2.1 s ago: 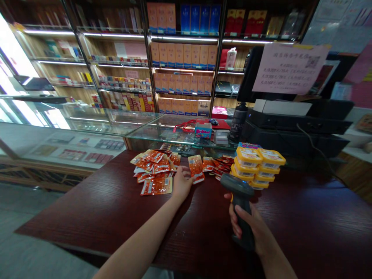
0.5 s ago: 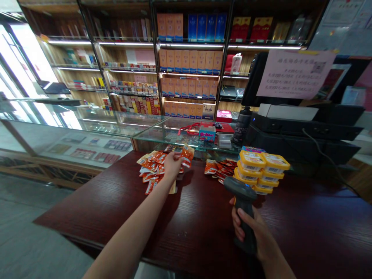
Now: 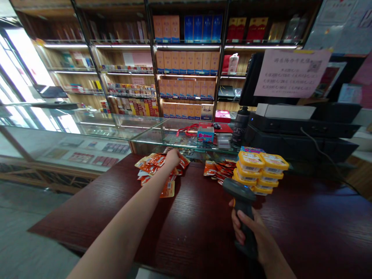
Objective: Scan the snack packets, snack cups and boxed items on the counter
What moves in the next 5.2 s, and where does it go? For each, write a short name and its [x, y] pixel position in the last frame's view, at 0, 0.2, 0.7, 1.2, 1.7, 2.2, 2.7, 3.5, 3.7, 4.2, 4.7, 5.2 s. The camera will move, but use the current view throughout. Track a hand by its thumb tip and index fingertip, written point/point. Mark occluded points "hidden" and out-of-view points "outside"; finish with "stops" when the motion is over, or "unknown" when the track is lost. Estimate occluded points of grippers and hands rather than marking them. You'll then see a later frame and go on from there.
orange snack packet: hidden hidden [210, 168] [210, 168] [209, 162] [204, 172] [205, 173] [184, 162] stops
left hand: [178, 160]/[180, 158] [180, 162]/[182, 163] [191, 175]/[191, 170] [203, 168]/[204, 172] [208, 165]/[206, 168] [203, 180]/[197, 180] [202, 182]/[199, 183] [181, 158]/[180, 159] [180, 158]/[180, 157] [192, 170]/[185, 165] [191, 169]/[185, 166] [213, 169]/[205, 169]

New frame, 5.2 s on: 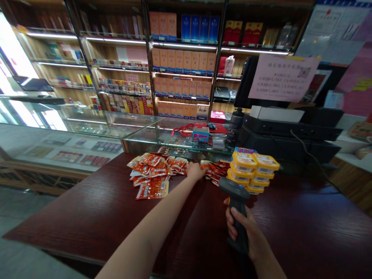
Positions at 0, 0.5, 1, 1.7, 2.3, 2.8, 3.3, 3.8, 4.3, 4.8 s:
orange snack packet: [204, 166] [201, 170] [196, 175] [196, 174] [170, 159] hidden hidden hidden hidden hidden
orange snack packet: hidden hidden hidden hidden hidden [208, 170] [208, 170] [216, 164] [210, 158] [196, 168]
right hand: [230, 207]/[226, 203] [231, 207]/[226, 201] [229, 212]/[227, 206] [230, 213]/[227, 206] [230, 211]/[226, 205] [229, 210]/[225, 205] [238, 198]/[227, 195] [246, 203]/[229, 196] [243, 206]/[227, 198] [225, 205]/[224, 198]

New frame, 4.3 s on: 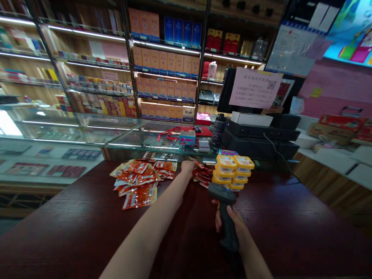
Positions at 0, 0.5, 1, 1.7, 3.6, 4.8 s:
dark gray barcode scanner: [226, 212] [219, 209] [211, 212] [217, 204] [222, 203] [221, 206]
orange snack packet: [196, 163] [184, 174] [184, 175] [185, 177] hidden hidden
orange snack packet: hidden hidden hidden hidden [197, 166] [185, 176]
left hand: [197, 161]/[194, 163] [183, 179]/[179, 178] [182, 181]/[180, 179] [182, 182]/[182, 180] [198, 165]/[194, 168] [182, 183]/[180, 182]
right hand: [226, 205]/[213, 200] [211, 206]/[210, 200] [199, 209]/[202, 208] [214, 201]/[207, 198] [221, 199]/[212, 198] [215, 207]/[213, 205]

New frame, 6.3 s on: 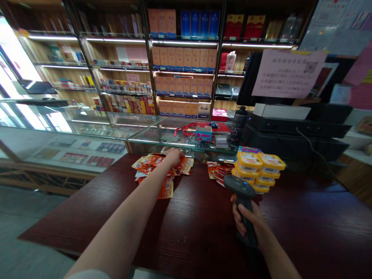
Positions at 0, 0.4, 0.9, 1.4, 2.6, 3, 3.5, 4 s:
orange snack packet: [213, 170] [213, 170] [213, 170] [213, 170] [202, 168] [197, 170] stops
left hand: [178, 159]/[184, 158] [184, 164]/[185, 166] [183, 170]/[185, 167] [185, 175]/[184, 165] [196, 169]/[196, 168] [192, 172]/[190, 171] stops
right hand: [237, 205]/[233, 201] [237, 205]/[234, 201] [237, 205]/[234, 200] [238, 205]/[233, 200] [237, 204]/[232, 197] [229, 208]/[230, 205] stops

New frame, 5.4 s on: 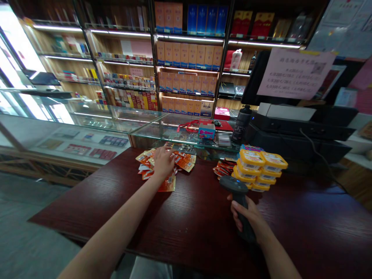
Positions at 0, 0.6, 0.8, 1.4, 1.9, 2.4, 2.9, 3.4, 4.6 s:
dark gray barcode scanner: [239, 204] [241, 201] [242, 201] [244, 201] [247, 201] [247, 202] [246, 202] stops
orange snack packet: hidden hidden [217, 162] [208, 166] [209, 167] [209, 167] [209, 167] [210, 168] [161, 153]
left hand: [175, 156]/[177, 152] [218, 164]/[216, 165] [221, 164]/[217, 165] [208, 175]/[204, 172] [207, 177]/[206, 173] [205, 177]/[206, 175] [205, 177]/[205, 175] [206, 177]/[206, 176] [162, 151]/[162, 151]
right hand: [231, 201]/[230, 198] [233, 198]/[232, 196] [234, 198]/[233, 196] [237, 198]/[233, 192] [238, 201]/[236, 197] [240, 201]/[238, 198] [238, 200]/[236, 199] [237, 200]/[235, 197] [236, 202]/[233, 196]

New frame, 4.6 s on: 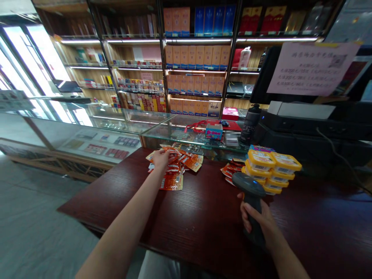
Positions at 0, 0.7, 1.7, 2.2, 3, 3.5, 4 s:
orange snack packet: hidden [227, 170] [219, 170] [212, 168] [214, 170] [198, 180] [195, 176]
left hand: [170, 150]/[170, 151] [177, 156]/[177, 152] [219, 175]/[216, 171] [210, 178]/[208, 176] [209, 177]/[210, 174] [188, 175]/[191, 175] [193, 181]/[194, 182]

